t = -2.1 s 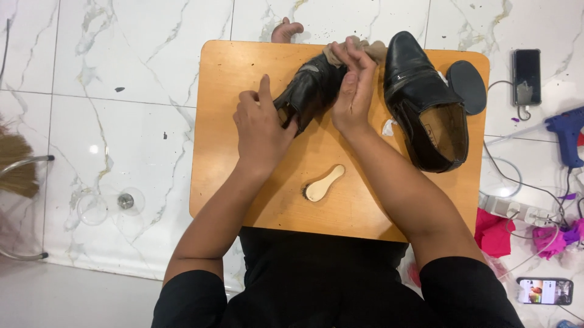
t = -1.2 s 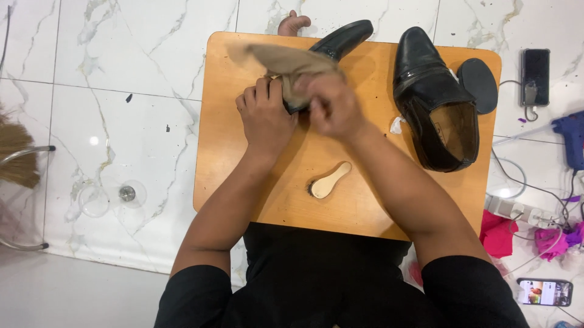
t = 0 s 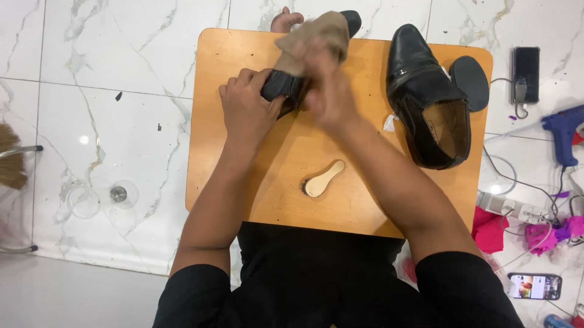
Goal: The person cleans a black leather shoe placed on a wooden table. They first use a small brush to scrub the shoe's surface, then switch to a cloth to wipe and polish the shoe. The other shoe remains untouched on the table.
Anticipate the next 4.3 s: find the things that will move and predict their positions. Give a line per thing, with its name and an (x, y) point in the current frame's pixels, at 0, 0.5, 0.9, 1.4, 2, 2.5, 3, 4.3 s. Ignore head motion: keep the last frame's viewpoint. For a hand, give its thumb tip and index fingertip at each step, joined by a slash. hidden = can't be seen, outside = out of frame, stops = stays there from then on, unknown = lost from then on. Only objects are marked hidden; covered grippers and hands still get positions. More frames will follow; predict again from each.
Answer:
tan polishing cloth: (312, 41) (301, 52) (310, 20) (307, 43) (309, 45) (309, 46) (307, 49) (316, 57)
left hand: (281, 98)/(272, 72) (282, 95)/(269, 77) (285, 87)/(267, 75) (284, 93)/(264, 68) (279, 96)/(264, 68) (280, 95)/(265, 69) (283, 95)/(265, 69) (279, 100)/(267, 73)
right hand: (309, 88)/(305, 51) (319, 79)/(308, 51) (315, 70)/(323, 37) (284, 94)/(292, 78) (284, 92)/(294, 81) (287, 91)/(288, 88) (297, 92)/(302, 93) (302, 118)/(274, 81)

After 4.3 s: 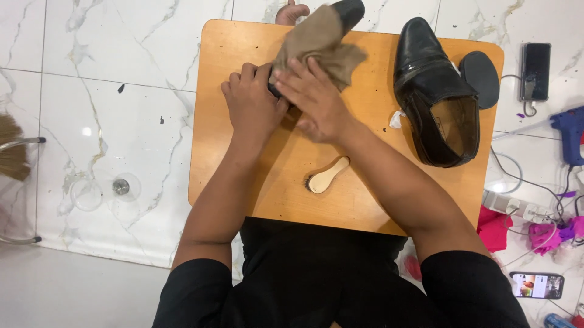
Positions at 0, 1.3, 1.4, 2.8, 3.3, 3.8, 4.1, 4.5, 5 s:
black leather shoe: (306, 55) (288, 87) (288, 85) (293, 77) (288, 72) (285, 71) (285, 70) (287, 65) (280, 62)
tan polishing cloth: (321, 47) (318, 55) (318, 43) (331, 18) (325, 44) (329, 35) (320, 46) (327, 39) (320, 40)
left hand: (282, 92)/(270, 65) (261, 77)/(268, 77) (262, 74)/(271, 74) (264, 68)/(269, 48) (260, 66)/(256, 62) (246, 57)/(249, 60) (244, 55)/(249, 61) (245, 54)/(252, 59) (273, 66)/(254, 32)
right hand: (306, 111)/(278, 73) (338, 52)/(328, 40) (326, 57)/(315, 39) (328, 49)/(337, 13) (297, 92)/(314, 50) (304, 75)/(313, 40) (311, 83)/(313, 47) (316, 72)/(321, 38) (316, 82)/(305, 45)

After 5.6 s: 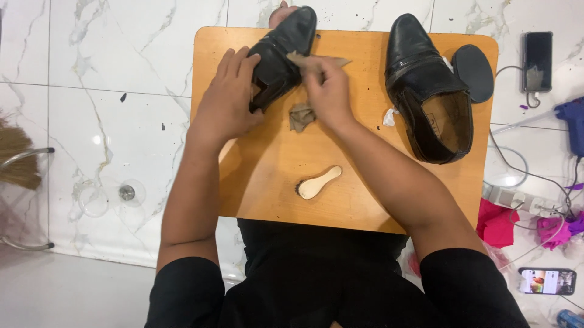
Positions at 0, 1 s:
tan polishing cloth: (310, 84) (287, 64)
left hand: (258, 114)/(255, 56) (271, 91)/(250, 69)
right hand: (310, 73)/(304, 54) (290, 89)/(284, 77)

